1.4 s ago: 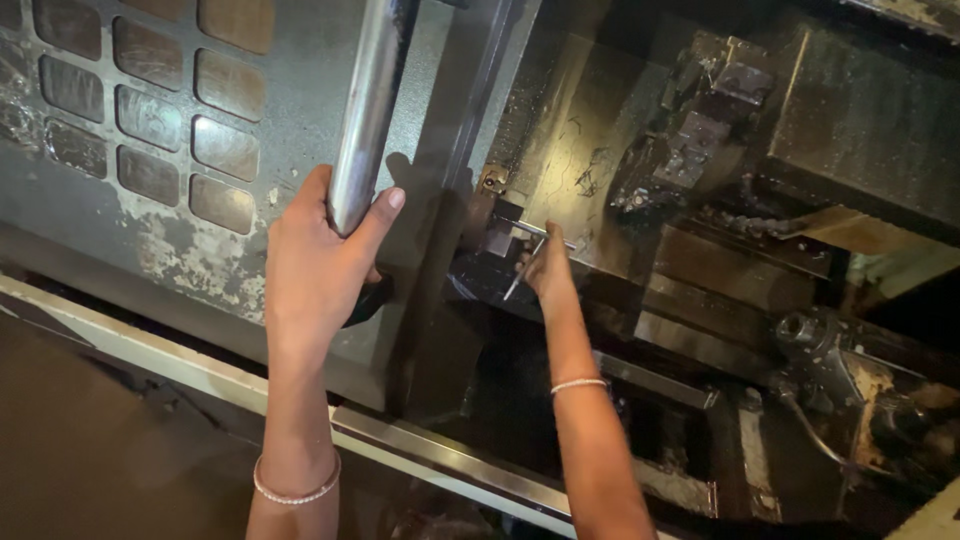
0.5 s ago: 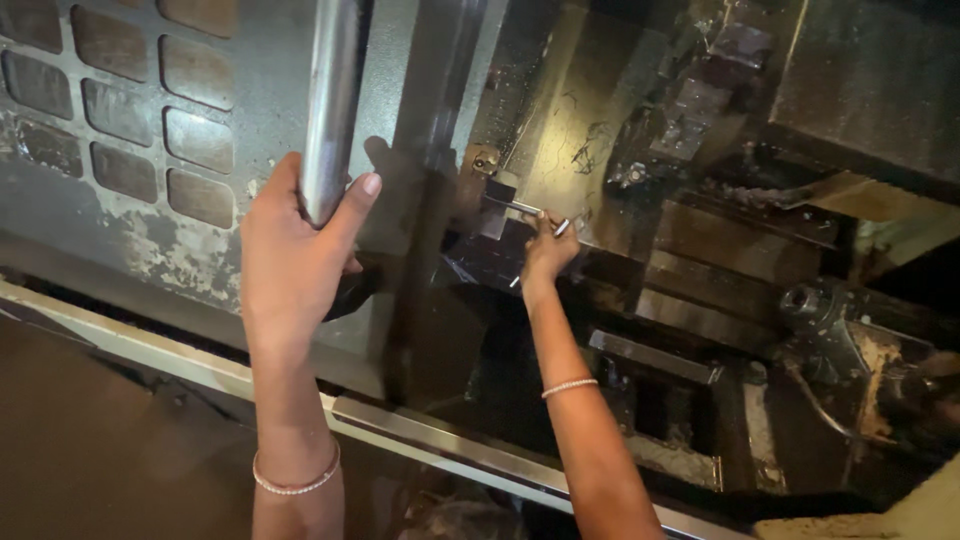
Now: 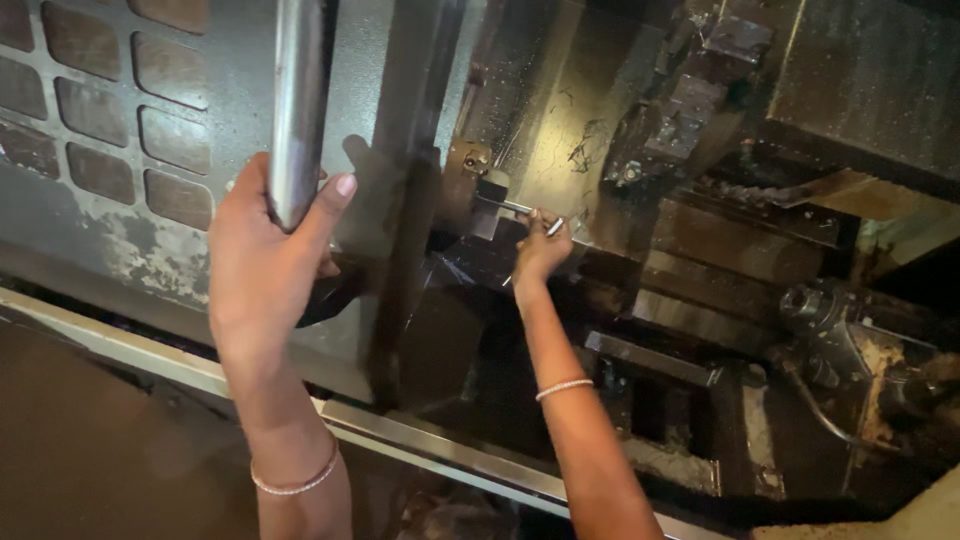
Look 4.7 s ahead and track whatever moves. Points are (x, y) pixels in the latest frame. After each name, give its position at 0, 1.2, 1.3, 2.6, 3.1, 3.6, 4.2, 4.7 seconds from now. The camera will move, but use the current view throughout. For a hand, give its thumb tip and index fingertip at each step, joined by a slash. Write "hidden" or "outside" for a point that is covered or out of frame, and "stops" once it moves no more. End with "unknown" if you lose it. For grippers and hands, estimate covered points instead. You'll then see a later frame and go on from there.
grey sliding machine door with window grid and steel handle: (15, 84) outside outside (329, 245) (445, 273) (498, 287) (534, 271) (524, 271)
slim steel rod: (518, 208) (488, 210) (488, 213) hidden hidden hidden hidden hidden
slim steel rod: (534, 252) (491, 277) (493, 286) outside outside outside outside outside
left hand: (345, 181)/(314, 189) (272, 224)/(261, 200) (266, 246)/(263, 209) (830, 429)/(798, 389) outside/(955, 444) outside outside outside
right hand: (533, 208)/(536, 210) (507, 205)/(503, 220) (506, 218)/(502, 231) outside outside outside outside outside

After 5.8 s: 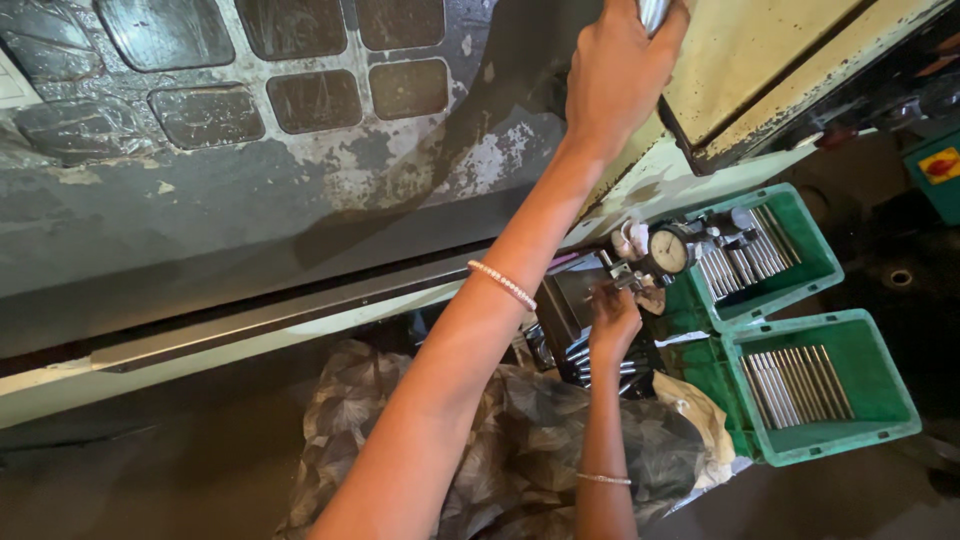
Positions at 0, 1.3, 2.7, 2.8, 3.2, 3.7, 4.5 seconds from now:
slim steel rod: (615, 285) (622, 275) (623, 269) (624, 269) (631, 277) (639, 273) (495, 369)
flat metal snap gauge: (531, 348) (531, 348) (531, 348) (531, 348) (531, 348) (531, 348) (500, 358)
left hand: (681, 3)/(652, 14) outside outside outside outside (659, 72)/(607, 8) (475, 327)/(501, 334)
right hand: (597, 289)/(601, 283) (599, 278)/(605, 272) (599, 271)/(603, 267) (598, 271)/(602, 267) (624, 281)/(623, 270) (623, 267)/(632, 274) (492, 370)/(501, 363)

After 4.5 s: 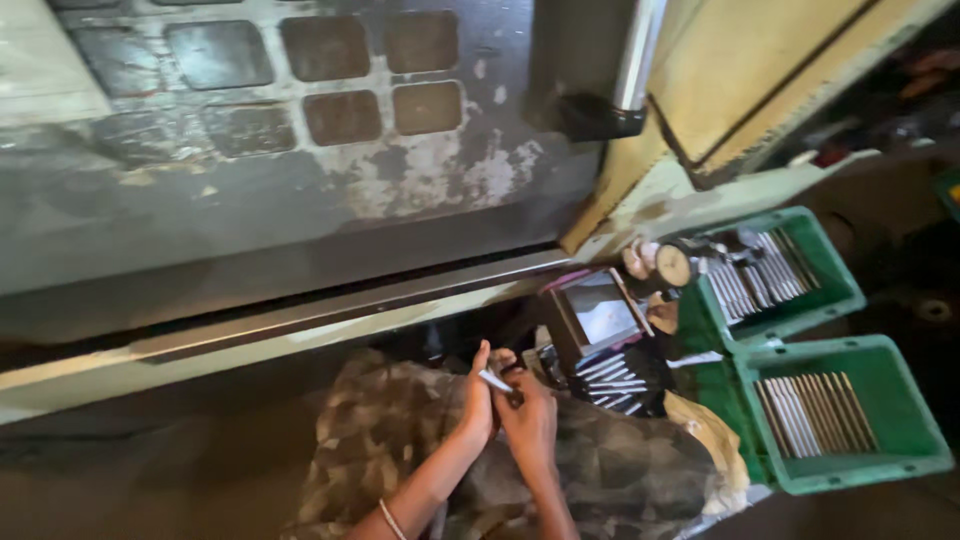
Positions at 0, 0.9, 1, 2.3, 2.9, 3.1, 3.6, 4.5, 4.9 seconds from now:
slim steel rod: (501, 386) (534, 349) (532, 348) (588, 360) (529, 360) (525, 358) (565, 359) (588, 353) (652, 295)
flat metal snap gauge: (507, 375) (510, 367) (506, 368) (535, 359) (510, 385) (507, 382) (520, 381) (531, 363) (550, 363)
left hand: (483, 343)/(509, 352) (504, 339)/(516, 354) (505, 340)/(516, 353) (447, 305)/(460, 340) (510, 342)/(518, 373) (513, 341)/(516, 379) (523, 346)/(533, 366) (516, 324)/(534, 316) (516, 336)/(528, 335)
right hand: (498, 387)/(508, 380) (550, 364)/(546, 354) (546, 368)/(543, 359) (561, 356)/(554, 359) (547, 369)/(541, 365) (539, 375)/(539, 367) (546, 357)/(540, 363) (580, 349)/(589, 348) (646, 298)/(663, 304)

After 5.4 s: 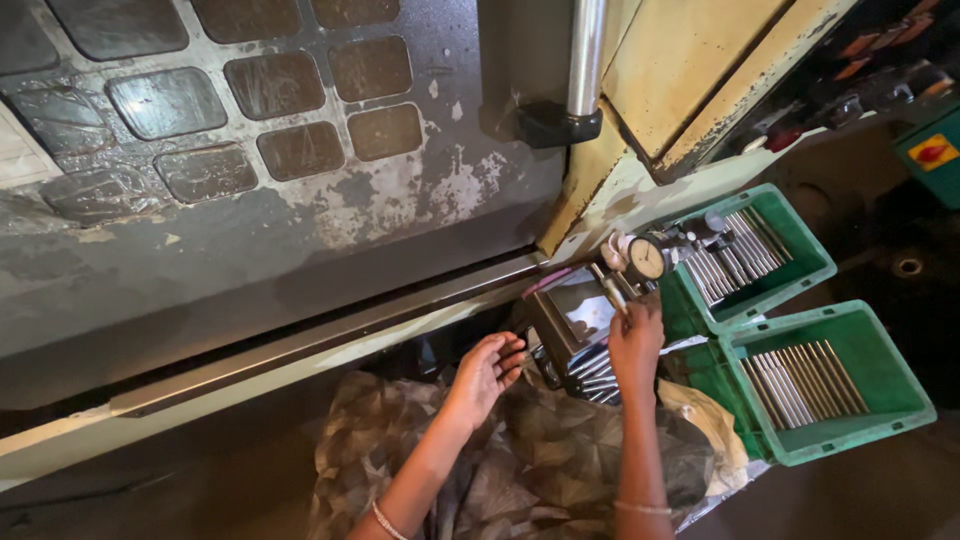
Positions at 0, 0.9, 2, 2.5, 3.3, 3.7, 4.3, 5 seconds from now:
slim steel rod: (615, 297) (595, 311) (615, 289) (695, 267) hidden hidden hidden hidden
slim steel rod: hidden hidden hidden hidden (615, 360) (609, 368) (597, 356) (580, 364)
left hand: (497, 339)/(507, 338) (495, 339)/(505, 339) (527, 342)/(533, 348) (601, 371)/(600, 369) (595, 385)/(594, 376) (594, 376)/(593, 373) (602, 385)/(609, 367) (535, 345)/(550, 352)
right hand: (616, 308)/(631, 299) (582, 320)/(588, 310) (596, 290)/(602, 285) (693, 252)/(697, 253) (614, 343)/(638, 339) (610, 343)/(628, 354) (603, 344)/(587, 346) (591, 362)/(580, 356)

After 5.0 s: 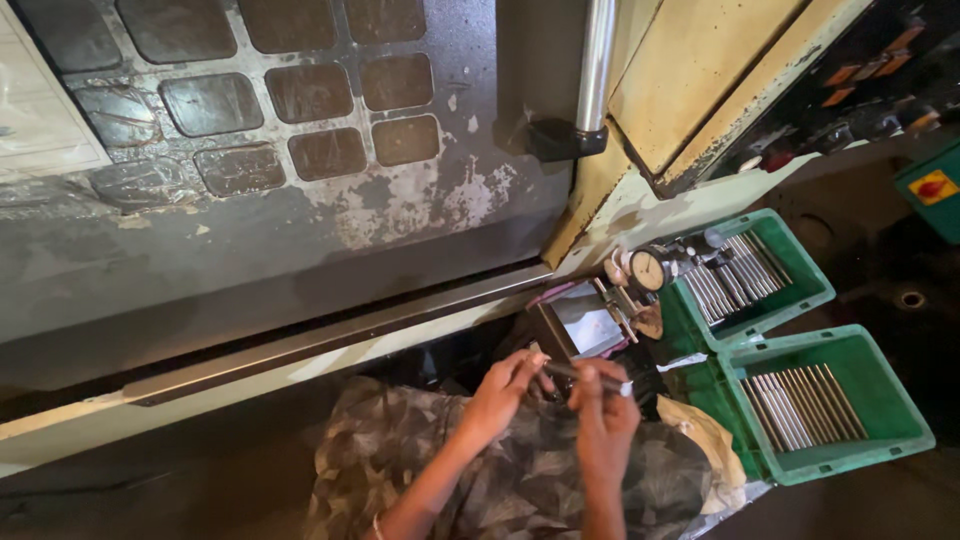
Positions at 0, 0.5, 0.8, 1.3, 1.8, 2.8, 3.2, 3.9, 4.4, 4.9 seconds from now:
slim steel rod: (582, 376) (564, 389) (547, 289) (452, 117) (421, 96) (420, 105) (416, 103) (420, 106) stops
left hand: (538, 356)/(553, 364) (504, 320)/(509, 320) (356, 102)/(322, 49) (373, 59)/outside (366, 56)/outside (367, 57)/outside (362, 55)/outside (355, 55)/outside stops
right hand: (592, 375)/(582, 368) (529, 353)/(518, 340) (517, 252)/(500, 233) (426, 91)/(447, 42) (393, 69)/(416, 12) (393, 73)/(405, 24) (390, 74)/(401, 25) (396, 76)/(405, 26) stops

